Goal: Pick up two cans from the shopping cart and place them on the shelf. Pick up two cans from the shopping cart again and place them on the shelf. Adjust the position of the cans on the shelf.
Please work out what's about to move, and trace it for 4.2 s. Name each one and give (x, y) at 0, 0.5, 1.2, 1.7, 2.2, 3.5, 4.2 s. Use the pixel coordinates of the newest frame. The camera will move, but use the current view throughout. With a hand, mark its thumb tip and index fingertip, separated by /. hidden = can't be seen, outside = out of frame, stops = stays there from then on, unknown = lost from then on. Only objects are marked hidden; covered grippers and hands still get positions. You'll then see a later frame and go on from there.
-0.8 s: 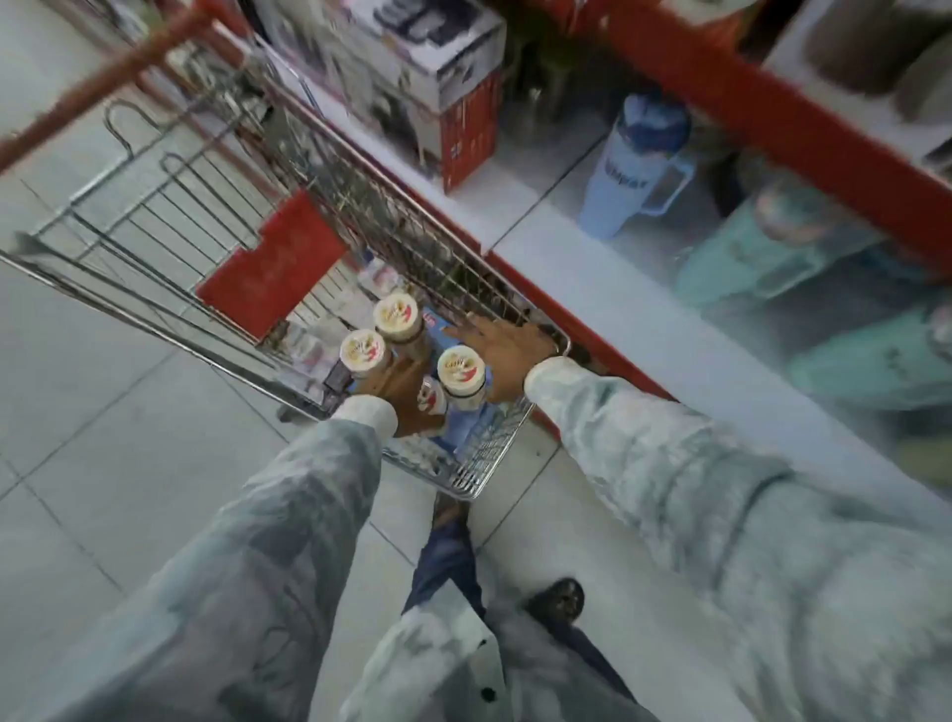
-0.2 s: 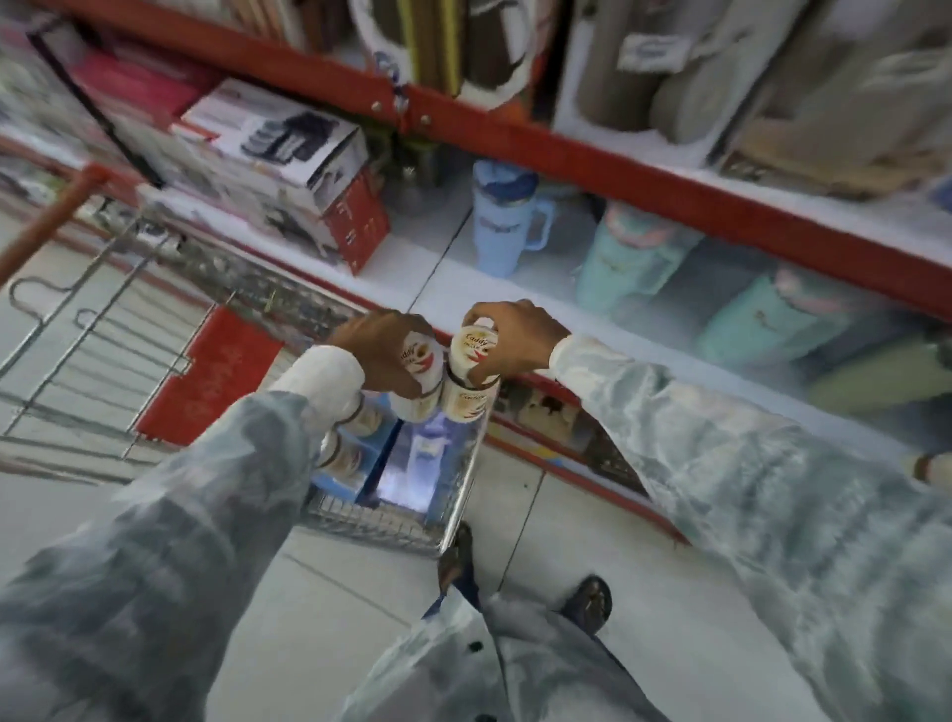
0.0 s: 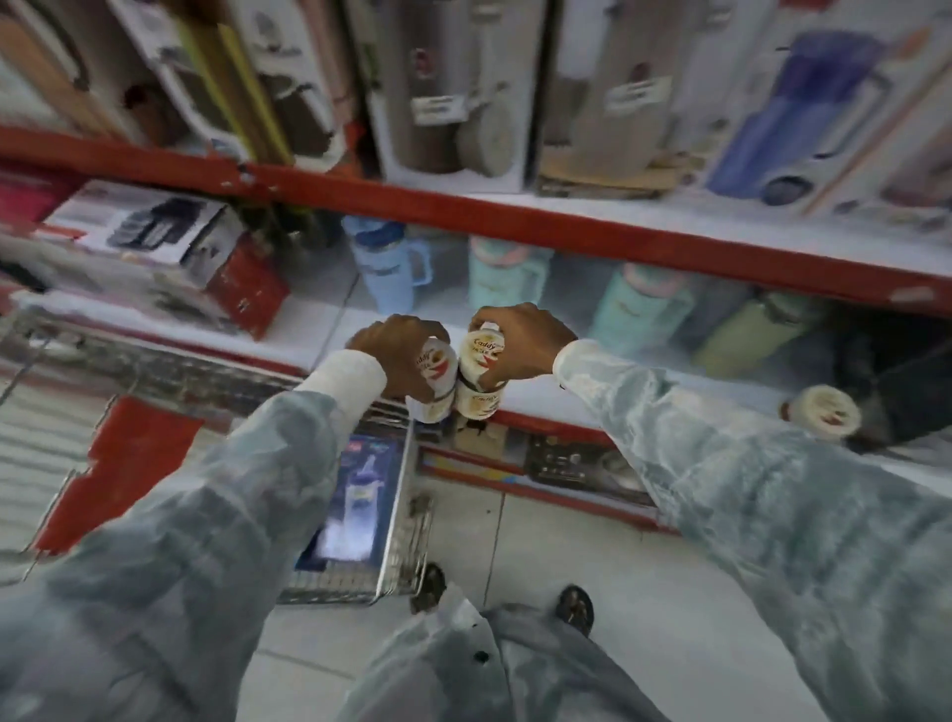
small can with white printed lid: (433, 380) (672, 389) (661, 392) stops
small can with cream printed lid: (479, 374) (724, 394) (726, 401) stops
small can with cream printed lid: (244, 513) (244, 513) (244, 513) (244, 513) (244, 504) (487, 352) (473, 372)
small can with cream printed lid: (274, 468) (274, 468) (274, 468) (267, 468) (259, 469) (538, 361) (556, 368)
left hand: (434, 404)/(445, 350) (661, 403)/(683, 359) (600, 419)/(618, 336) (294, 483)/(254, 435) (244, 523)/(237, 482) (466, 357)/(500, 322) (490, 378)/(524, 313)
right hand: (480, 390)/(475, 340) (713, 413)/(715, 363) (672, 426)/(665, 339) (334, 439)/(290, 389) (264, 480)/(238, 457) (532, 373)/(555, 339) (573, 374)/(604, 321)

